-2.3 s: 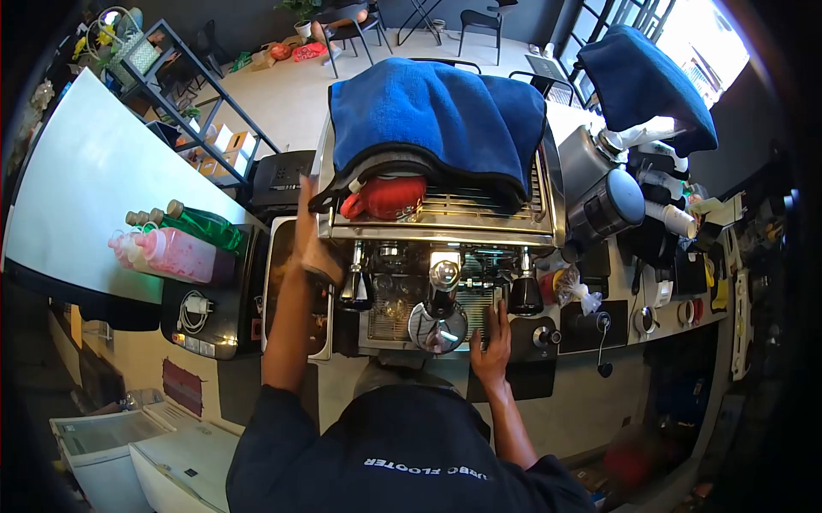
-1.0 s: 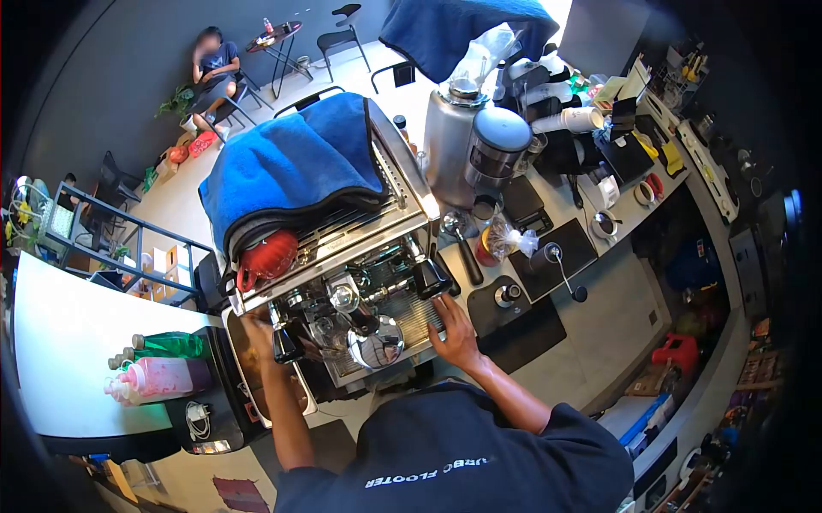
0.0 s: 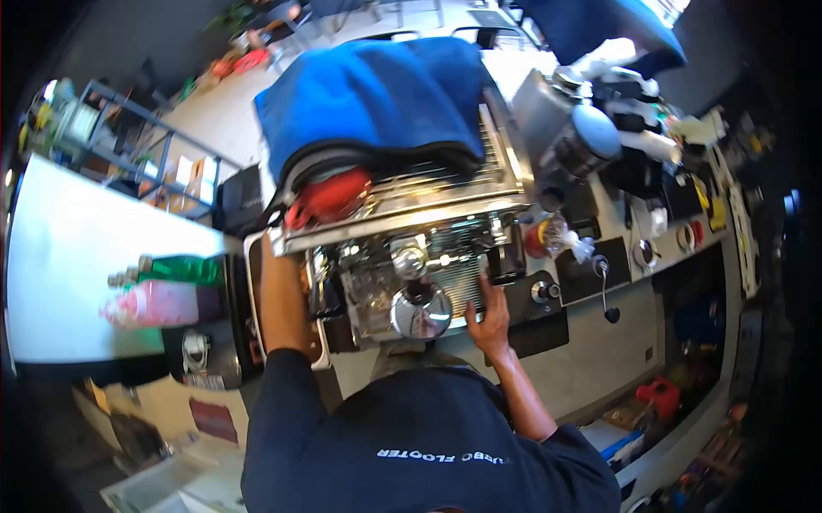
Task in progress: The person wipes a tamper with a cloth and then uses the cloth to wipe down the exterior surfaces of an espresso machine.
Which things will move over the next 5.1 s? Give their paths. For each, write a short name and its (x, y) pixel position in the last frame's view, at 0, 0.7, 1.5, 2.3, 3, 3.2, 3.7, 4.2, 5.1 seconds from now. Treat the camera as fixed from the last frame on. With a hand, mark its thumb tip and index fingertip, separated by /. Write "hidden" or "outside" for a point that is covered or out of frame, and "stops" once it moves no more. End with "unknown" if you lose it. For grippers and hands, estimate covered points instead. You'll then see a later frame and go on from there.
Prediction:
pink cleaning cloth: (310, 277) (325, 279) (270, 207) (328, 210) (280, 248) (279, 247) (276, 165) (284, 143) (286, 257)
left hand: (295, 115)/(326, 108) (292, 210)/(322, 218) (208, 170)/(260, 125) (287, 166)/(323, 153) (258, 230)/(258, 194) (268, 230)/(255, 191) (267, 154)/(267, 125) (273, 100)/(280, 86) (272, 245)/(263, 206)

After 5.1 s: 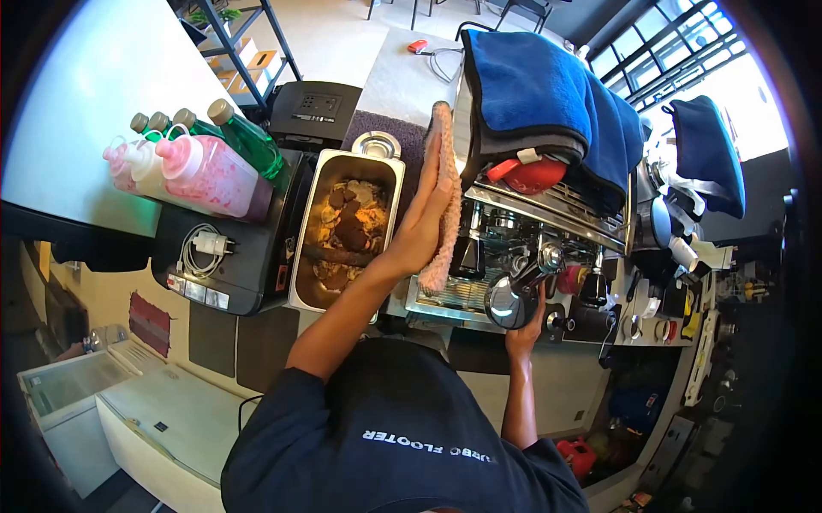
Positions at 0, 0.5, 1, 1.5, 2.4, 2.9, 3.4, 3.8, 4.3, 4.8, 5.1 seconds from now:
pink cleaning cloth: (448, 199) (436, 132) (428, 188) (435, 222) (433, 196) (431, 198) (418, 224) (416, 226) (438, 194) (424, 207) (440, 192)
left hand: (446, 179)/(443, 133) (440, 86)/(450, 85) (416, 149)/(430, 141) (421, 177)/(431, 157) (432, 216)/(428, 199) (428, 213)/(425, 201) (414, 225)/(413, 213) (414, 227)/(413, 212) (432, 212)/(430, 196) (422, 220)/(420, 208) (443, 209)/(437, 189)

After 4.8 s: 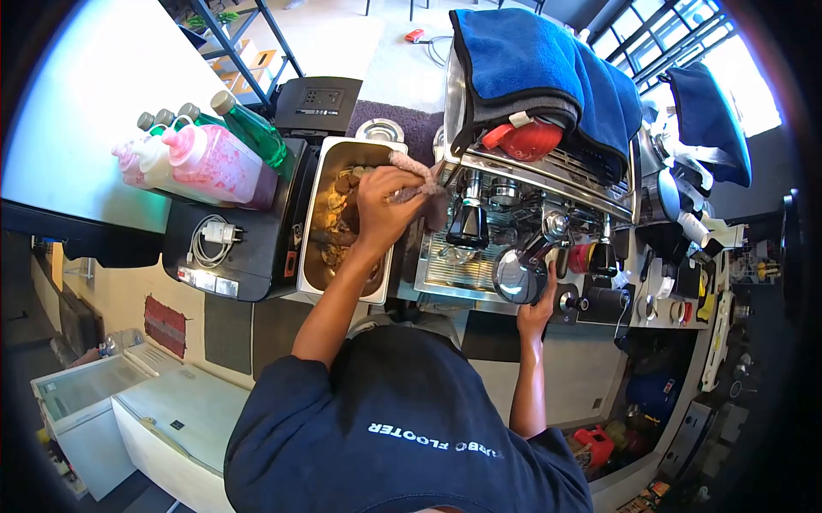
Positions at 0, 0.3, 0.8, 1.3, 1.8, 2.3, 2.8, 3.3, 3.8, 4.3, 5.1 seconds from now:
pink cleaning cloth: (425, 183) (438, 164) (436, 125) (434, 87) (430, 152) (443, 66) (424, 131) (425, 171) (433, 175) (449, 62) (422, 148)
left hand: (424, 196)/(421, 184) (442, 180)/(434, 161) (438, 133)/(438, 103) (430, 75)/(449, 79) (420, 139)/(428, 115) (451, 32)/(452, 26) (432, 78)/(441, 83) (427, 125)/(439, 132) (424, 139)/(439, 129) (433, 30)/(459, 23) (426, 98)/(445, 98)

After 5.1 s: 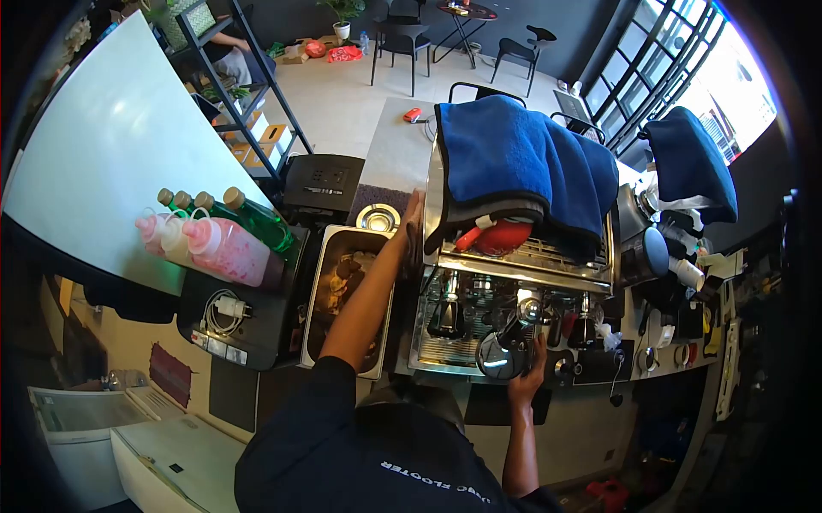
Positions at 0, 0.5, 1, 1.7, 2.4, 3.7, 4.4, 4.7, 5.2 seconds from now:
pink cleaning cloth: (416, 233) (403, 289) (548, 456) (631, 329) (590, 289) (578, 224) (554, 254) (585, 277) (574, 214)
left hand: (419, 186)/(437, 183) (412, 247)/(433, 220) (534, 493)/(554, 450) (484, 396)/(479, 388) (497, 389)/(506, 373) (511, 383)/(510, 354) stops
right hand: (518, 359)/(536, 338) (525, 364)/(541, 344) (590, 421)/(600, 390) (648, 333)/(640, 311) (600, 288)/(590, 266) (594, 203)/(582, 186) (562, 256)/(552, 242) (594, 279)/(583, 260) (588, 196)/(573, 183)

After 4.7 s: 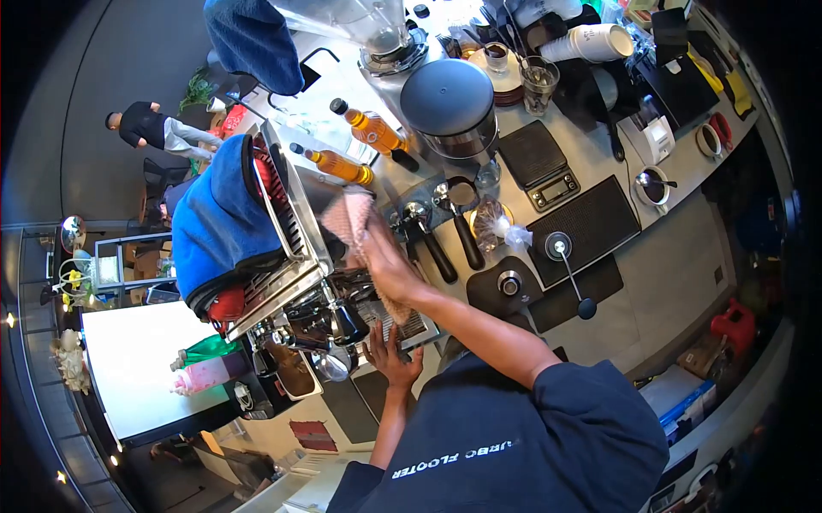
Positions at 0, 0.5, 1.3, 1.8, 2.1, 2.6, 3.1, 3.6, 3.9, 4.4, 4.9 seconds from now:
pink cleaning cloth: (358, 233) (331, 163) (383, 211) (318, 252) (314, 188) (349, 239) (308, 144) (366, 198) (340, 242) (343, 199) (328, 205)
right hand: (363, 231)/(355, 211) (317, 139)/(308, 137) (388, 214)/(377, 202) (320, 268)/(292, 224) (328, 186)/(312, 163) (356, 245)/(347, 222) (311, 140)/(303, 129) (370, 194)/(368, 178) (347, 238)/(331, 215) (339, 185)/(328, 166) (325, 191)/(307, 156)

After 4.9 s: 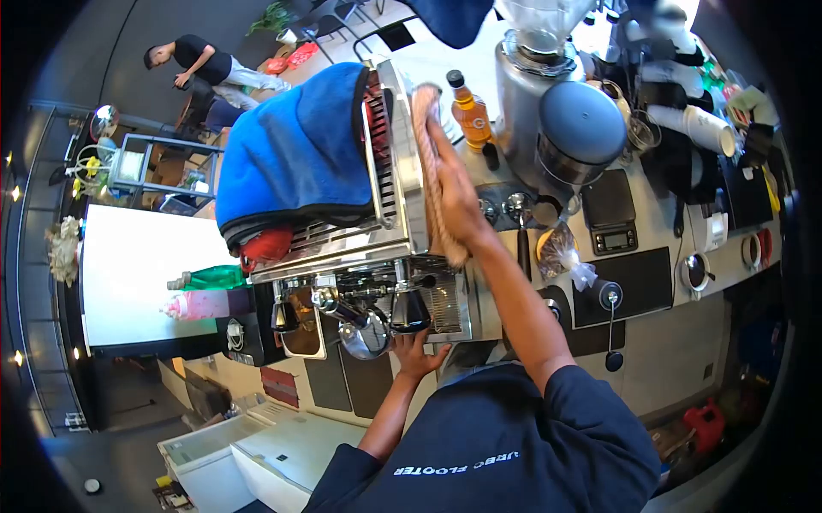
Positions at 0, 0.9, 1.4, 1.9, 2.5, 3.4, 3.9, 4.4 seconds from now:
pink cleaning cloth: (430, 177) (456, 196) (446, 244) (398, 184) (409, 125) (403, 173) (417, 123) (451, 180)
right hand: (434, 162)/(424, 117) (462, 175)/(455, 153) (452, 251)/(451, 207) (401, 187)/(382, 141) (379, 85)/(371, 59) (403, 176)/(391, 128) (409, 81)/(394, 70) (453, 143)/(442, 132)

